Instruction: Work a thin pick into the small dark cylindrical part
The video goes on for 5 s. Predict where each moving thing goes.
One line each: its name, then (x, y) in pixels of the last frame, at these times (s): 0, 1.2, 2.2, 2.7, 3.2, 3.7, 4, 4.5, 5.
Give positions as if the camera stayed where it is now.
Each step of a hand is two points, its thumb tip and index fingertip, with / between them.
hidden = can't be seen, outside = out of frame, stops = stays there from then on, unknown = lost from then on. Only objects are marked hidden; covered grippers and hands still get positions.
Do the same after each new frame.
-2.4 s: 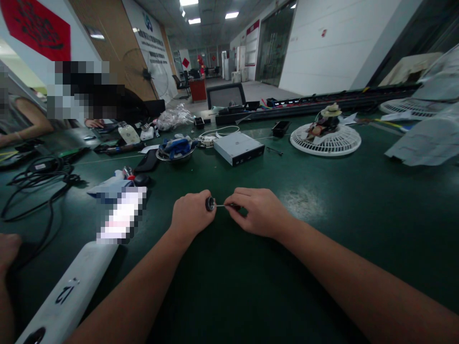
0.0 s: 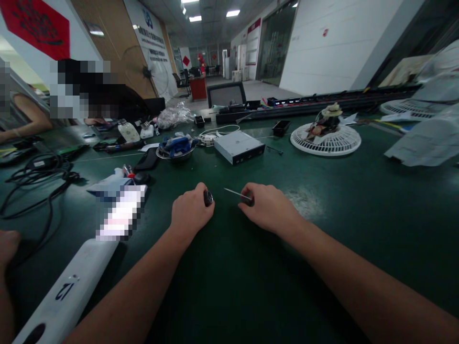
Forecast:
small dark cylindrical part: (207, 198) (218, 206) (208, 194) (210, 195) (211, 195) (211, 196) (209, 195) (209, 195) (214, 199)
thin metal pick with dark handle: (240, 195) (236, 193) (231, 193) (233, 191) (233, 193) (234, 194) (242, 181) (250, 187) (230, 197)
left hand: (210, 199)/(206, 195) (226, 209)/(224, 201) (211, 196)/(214, 186) (211, 196)/(216, 187) (213, 197)/(216, 189) (212, 197)/(217, 189) (212, 196)/(214, 188) (213, 197)/(214, 189) (217, 199)/(219, 192)
right hand: (239, 206)/(242, 201) (224, 205)/(229, 202) (236, 194)/(226, 192) (236, 192)/(230, 192) (238, 192)/(231, 192) (236, 194)/(231, 194) (247, 193)/(244, 189) (248, 189)/(254, 190) (226, 200)/(222, 191)

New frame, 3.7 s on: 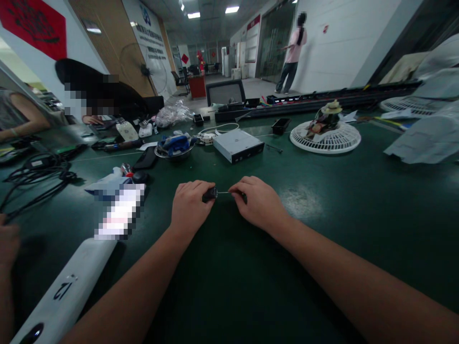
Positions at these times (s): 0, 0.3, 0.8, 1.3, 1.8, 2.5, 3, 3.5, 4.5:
small dark cylindrical part: (210, 194) (208, 193) (208, 193) (213, 197) (217, 199) (219, 196) (204, 188) (205, 190) (206, 192)
thin metal pick with dark handle: (232, 192) (241, 179) (250, 186) (229, 195) (230, 192) (226, 186) (229, 184) (234, 183) (235, 180)
left hand: (211, 195)/(215, 187) (210, 195)/(212, 187) (212, 195)/(213, 187) (216, 198)/(218, 190) (223, 201)/(224, 192) (224, 199)/(225, 188) (210, 191)/(208, 179) stops
right hand: (235, 192)/(230, 193) (246, 191)/(243, 187) (247, 187)/(253, 188) (225, 199)/(221, 190) (227, 198)/(225, 196) (229, 192)/(230, 187) (232, 187)/(227, 185) (231, 187)/(236, 180) (243, 172)/(238, 174)

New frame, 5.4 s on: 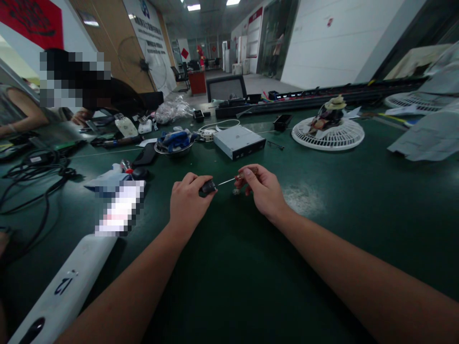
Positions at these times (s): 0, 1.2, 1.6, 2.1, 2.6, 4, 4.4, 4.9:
small dark cylindrical part: (207, 188) (211, 191) (219, 195) (221, 194) (221, 198) (208, 188) stops
thin metal pick with dark handle: (235, 179) (246, 166) (244, 167) (246, 167) (243, 172) (237, 182) stops
left hand: (213, 190)/(211, 179) (216, 193)/(216, 181) (224, 197)/(224, 186) (227, 198)/(222, 191) (224, 198)/(227, 194) (214, 190)/(213, 182) stops
right hand: (243, 169)/(239, 172) (238, 191)/(238, 183) (230, 196)/(240, 185) (229, 193)/(239, 185) (228, 198)/(238, 185) (245, 172)/(241, 177) stops

